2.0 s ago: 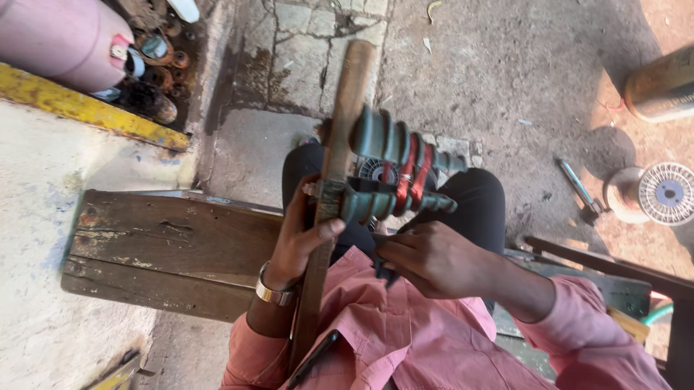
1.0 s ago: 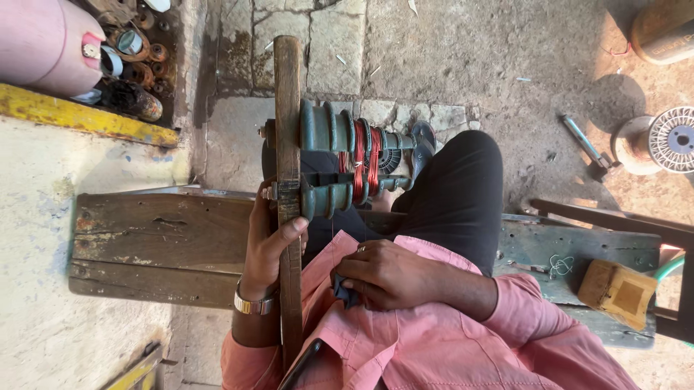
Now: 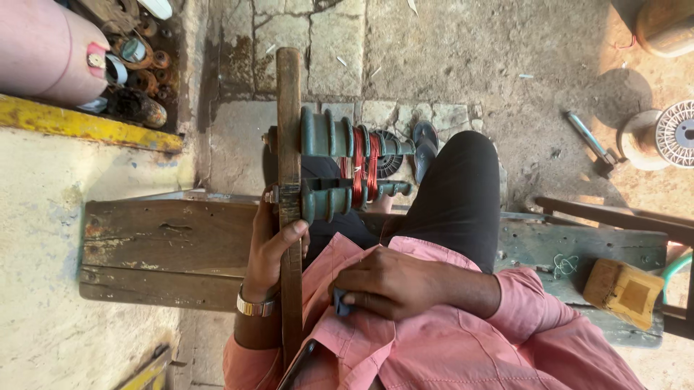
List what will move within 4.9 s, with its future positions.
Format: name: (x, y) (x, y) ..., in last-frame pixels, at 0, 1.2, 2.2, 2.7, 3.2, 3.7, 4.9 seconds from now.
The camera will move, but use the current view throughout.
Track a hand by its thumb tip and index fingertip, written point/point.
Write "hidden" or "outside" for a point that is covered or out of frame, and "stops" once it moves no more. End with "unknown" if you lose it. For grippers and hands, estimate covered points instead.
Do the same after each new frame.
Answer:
wooden coil winding jig with green stepped formers and copper wire: (311, 181) (319, 169) (338, 179) (330, 180) (306, 168) (348, 191) (313, 184)
small dark cloth: (342, 301) (346, 258) (379, 84) outside (574, 385) hidden hidden
left hand: (302, 221)/(296, 190) (304, 219)/(296, 165) (320, 225)/(314, 167) (315, 224)/(307, 167) (301, 216)/(291, 171) (326, 239)/(327, 175) (301, 233)/(288, 166)
right hand: (344, 305)/(340, 298) (356, 263)/(356, 258) (392, 85)/(378, 80) outside (480, 261)/(465, 262) unknown

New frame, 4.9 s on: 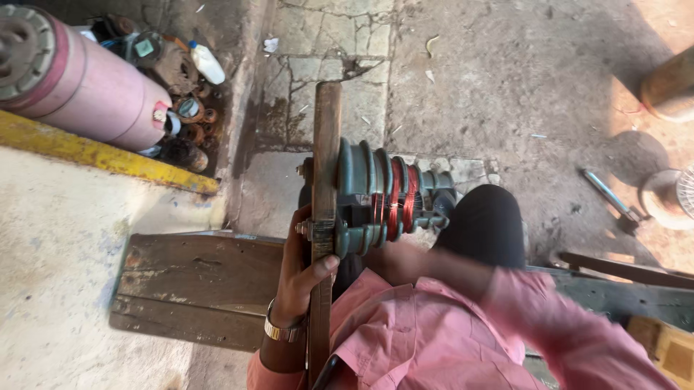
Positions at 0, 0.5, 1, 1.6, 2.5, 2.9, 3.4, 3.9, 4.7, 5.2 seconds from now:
wooden coil winding jig with green stepped formers and copper wire: (344, 217) (355, 214) (346, 216) (362, 226) (346, 223) (343, 217) (337, 220) (344, 224) (247, 168) (315, 162)
small dark cloth: hidden (410, 185) (363, 299) (424, 52) (447, 184) (460, 254) (371, 320) (482, 148) (354, 307) (431, 279)
left hand: (333, 258)/(322, 202) (344, 257)/(329, 202) (335, 255)/(325, 206) (347, 265)/(342, 211) (336, 264)/(326, 208) (334, 260)/(323, 209) (327, 260)/(316, 211) (336, 260)/(322, 211) (223, 187)/(255, 186) (306, 185)/(303, 176)
right hand: (360, 255)/(351, 252) (446, 170)/(427, 177) (379, 290)/(376, 285) (439, 66)/(430, 61) (364, 193)/(363, 185) (477, 244)/(462, 235) (400, 309)/(396, 304) (448, 150)/(454, 156) (361, 302)/(356, 303) (442, 280)/(437, 267)

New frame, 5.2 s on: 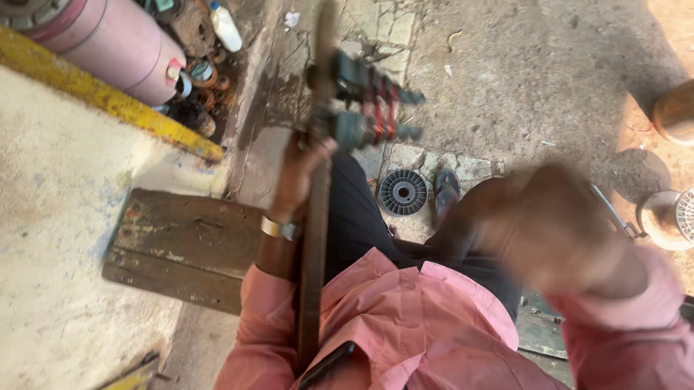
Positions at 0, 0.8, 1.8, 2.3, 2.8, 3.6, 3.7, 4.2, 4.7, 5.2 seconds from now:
wooden coil winding jig with green stepped formers and copper wire: (338, 125) (370, 174) (373, 172) (382, 175) (388, 180) (377, 175) (373, 171) (383, 185) (350, 175) (352, 180)
small dark cloth: (461, 233) (369, 234) (419, 289) (444, 200) (472, 101) (494, 86) (510, 180) (422, 77) (524, 161) (546, 80)
left hand: (328, 146)/(324, 138) (354, 201)/(357, 176) (358, 201)/(358, 174) (365, 205)/(363, 168) (369, 208)/(368, 171) (365, 204)/(360, 171) (362, 202)/(354, 170) (370, 215)/(367, 174) (344, 202)/(335, 173) (344, 212)/(334, 175)
right hand: (474, 233)/(468, 223) (386, 235)/(387, 233) (439, 282)/(434, 275) (383, 212)/(390, 206) (490, 114)/(475, 116) (517, 91)/(511, 84) (531, 160)/(526, 148) (445, 77)/(432, 78) (555, 144)/(548, 133) (574, 89)/(568, 77)

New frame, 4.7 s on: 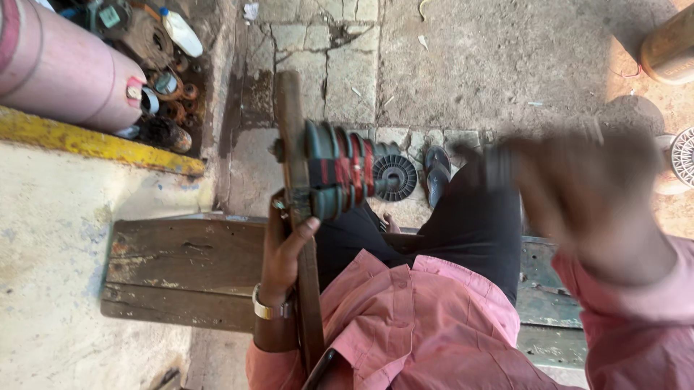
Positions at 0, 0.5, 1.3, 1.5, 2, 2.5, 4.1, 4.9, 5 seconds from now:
wooden coil winding jig with green stepped formers and copper wire: (318, 190) (319, 195) (339, 187) (347, 196) (337, 183) (342, 190) (335, 192) (364, 207) (364, 210)
small dark cloth: (486, 165) (493, 79) (409, 271) (435, 99) (397, 272) hidden (596, 175) (505, 189) (500, 190)
left hand: (314, 220)/(302, 189) (313, 233)/(301, 192) (328, 228)/(317, 181) (334, 237)/(326, 186) (327, 222)/(317, 176) (329, 234)/(321, 181) (327, 234)/(313, 185) (348, 247)/(342, 192) (348, 251)/(343, 192)
right hand: (516, 143)/(508, 132) (524, 86)/(517, 72) (427, 271)/(425, 266) (455, 107)/(447, 106) (418, 266)/(417, 262) (368, 207)/(363, 199) (494, 206)/(487, 198) unknown

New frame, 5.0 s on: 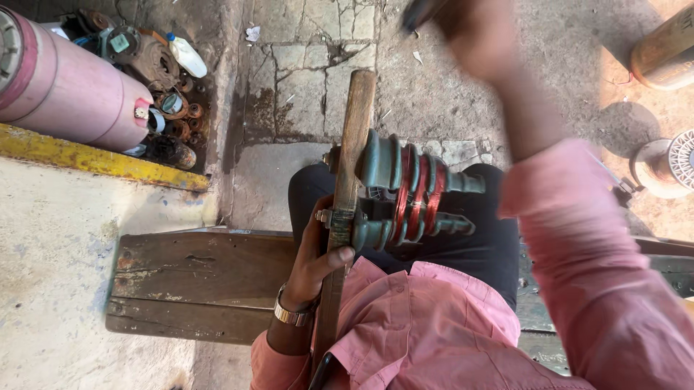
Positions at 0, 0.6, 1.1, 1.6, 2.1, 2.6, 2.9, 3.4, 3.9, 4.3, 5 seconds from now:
wooden coil winding jig with green stepped formers and copper wire: (362, 210) (346, 195) (340, 198) (350, 206) (349, 200) (354, 204) (342, 194) (351, 204) (339, 196) (363, 211) (353, 207)
small dark cloth: (487, 185) (445, 195) (371, 291) (403, 237) (447, 163) (380, 121) (485, 185) (454, 57) (383, 275) (401, 91) (441, 128)
left hand: (347, 249)/(343, 194) (337, 235)/(325, 189) (331, 234)/(319, 187) (340, 245)/(331, 193) (341, 239)/(328, 190) (342, 242)/(333, 190) (342, 229)/(322, 188) (344, 244)/(331, 190) (335, 238)/(318, 188) (353, 252)/(339, 194) (348, 249)/(328, 194)

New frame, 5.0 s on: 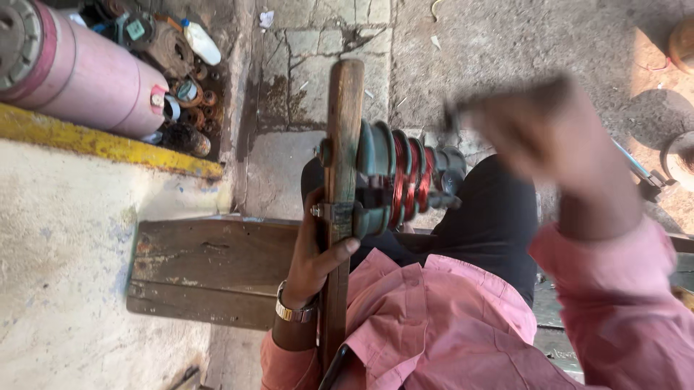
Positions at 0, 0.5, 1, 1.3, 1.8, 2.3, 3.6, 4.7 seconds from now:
small dark cloth: (450, 119) (384, 282) (390, 296) (394, 304) (427, 222) (470, 111) (391, 282) (364, 253)
left hand: (352, 243)/(333, 186) (341, 234)/(325, 184) (346, 247)/(342, 187) (341, 237)/(326, 183) (349, 250)/(346, 189) (348, 237)/(333, 186) stops
right hand: (471, 121)/(462, 118) (402, 276)/(401, 273) (392, 154)/(388, 154) (418, 294)/(416, 292) (383, 190)/(379, 185) (495, 111)/(482, 103) (414, 275)/(415, 271) (385, 259)/(386, 256)

